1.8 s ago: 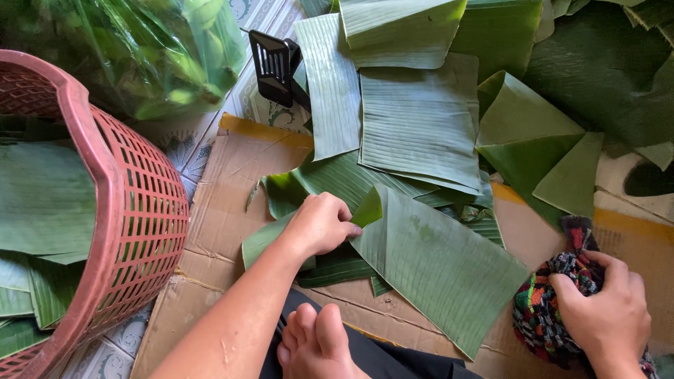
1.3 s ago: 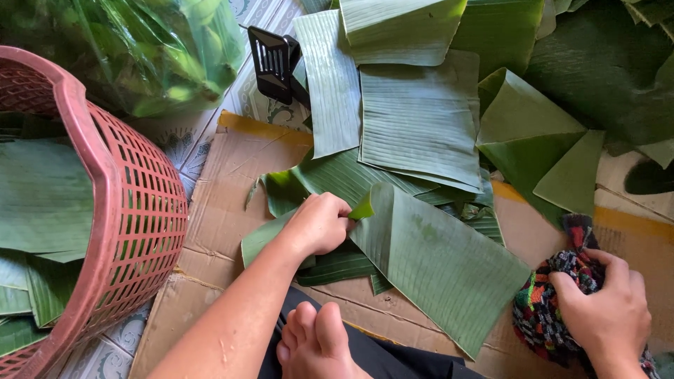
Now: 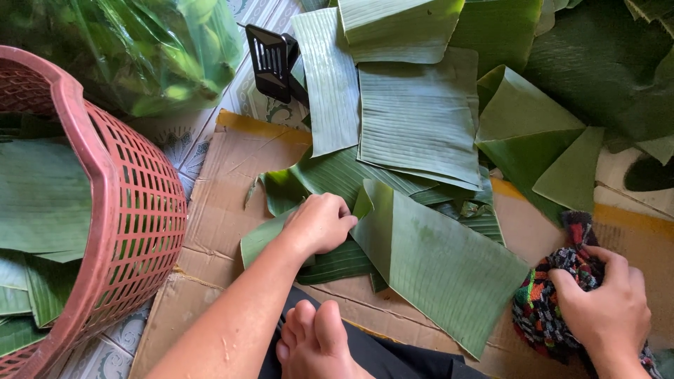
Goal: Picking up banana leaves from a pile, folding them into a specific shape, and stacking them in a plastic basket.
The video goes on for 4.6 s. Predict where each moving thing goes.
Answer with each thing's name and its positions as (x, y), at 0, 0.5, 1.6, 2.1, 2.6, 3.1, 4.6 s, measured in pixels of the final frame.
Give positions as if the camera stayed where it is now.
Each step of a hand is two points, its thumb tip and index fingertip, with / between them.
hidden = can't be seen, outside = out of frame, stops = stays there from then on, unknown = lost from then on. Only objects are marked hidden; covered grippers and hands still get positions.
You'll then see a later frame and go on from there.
left hand: (350, 224)/(342, 228) (356, 228)/(340, 234) (339, 316)/(322, 326) (338, 296)/(327, 321) (351, 311)/(321, 338) (358, 304)/(331, 329) (363, 347)/(339, 279)
right hand: (335, 304)/(284, 304) (334, 306)/(277, 302) (554, 274)/(590, 254) (557, 275)/(594, 254) stops

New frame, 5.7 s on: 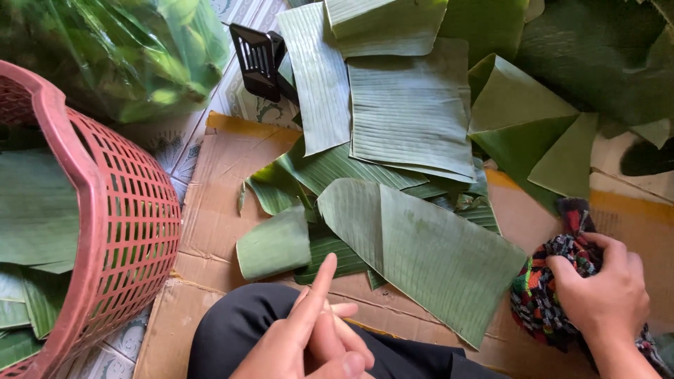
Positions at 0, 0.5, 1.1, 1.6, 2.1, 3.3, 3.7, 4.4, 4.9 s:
left hand: (354, 364)/(337, 260) (350, 324)/(358, 338) (361, 378)/(382, 363) (369, 377)/outside (377, 365)/(375, 349) (368, 355)/(381, 276) (362, 317)/(345, 326) (361, 316)/(361, 304) (352, 315)/(319, 329)

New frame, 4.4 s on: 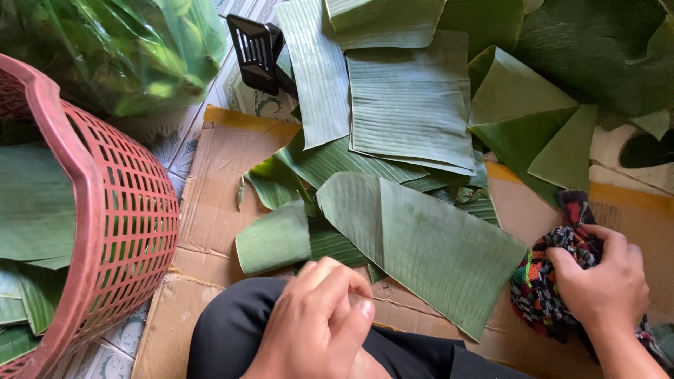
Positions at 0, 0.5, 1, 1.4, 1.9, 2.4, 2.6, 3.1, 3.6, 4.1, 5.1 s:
left hand: (364, 312)/(364, 300) (355, 311)/(322, 325) (358, 307)/(327, 318) (355, 322)/(337, 279) (362, 314)/(336, 325) (358, 318)/(332, 328) (355, 321)/(330, 329) (354, 322)/(336, 322) (362, 316)/(339, 322) (360, 290)/(331, 320) (350, 292)/(344, 319)

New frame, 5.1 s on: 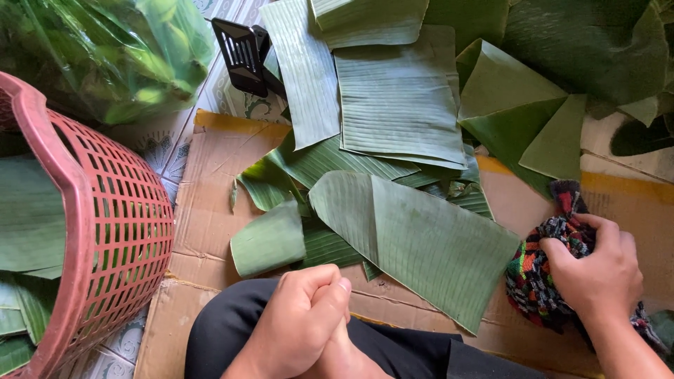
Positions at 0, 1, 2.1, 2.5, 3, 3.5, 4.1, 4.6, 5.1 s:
left hand: (343, 290)/(339, 317) (365, 307)/(342, 324) (338, 297)/(314, 319) (344, 300)/(331, 316) (343, 300)/(336, 322) (347, 297)/(338, 315) (360, 303)/(349, 309) (361, 306)/(352, 307) (365, 304)/(341, 312)

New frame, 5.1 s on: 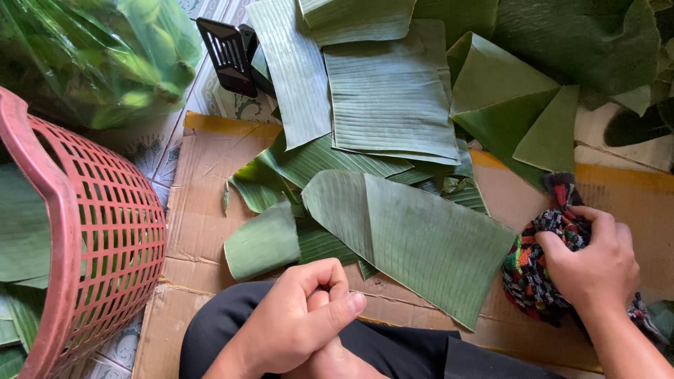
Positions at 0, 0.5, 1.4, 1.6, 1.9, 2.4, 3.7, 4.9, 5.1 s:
left hand: (356, 306)/(332, 315) (354, 306)/(332, 316) (351, 294)/(333, 312) (351, 293)/(332, 310) (352, 290)/(334, 309) (350, 290)/(333, 310) (298, 290)/(323, 264) (320, 314)/(317, 321) (320, 312)/(319, 316)

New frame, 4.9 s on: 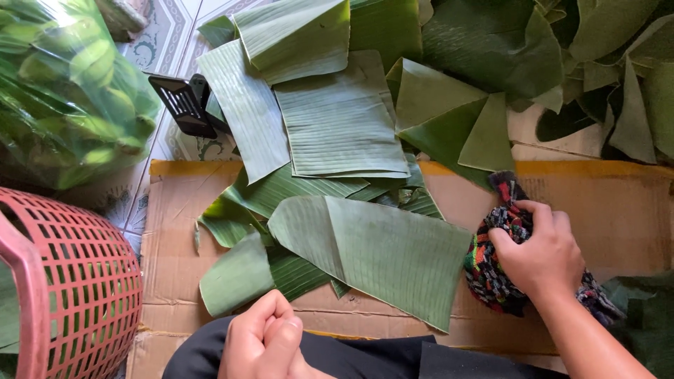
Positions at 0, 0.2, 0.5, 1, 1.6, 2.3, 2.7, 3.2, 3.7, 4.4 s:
left hand: (289, 332)/(288, 341) (289, 331)/(290, 336) (306, 341)/(294, 315) (301, 324)/(291, 344) (310, 323)/(314, 323) (302, 337)/(286, 349) (302, 339)/(286, 350) (313, 333)/(299, 344) (322, 355)/(291, 343) (320, 325)/(305, 347)

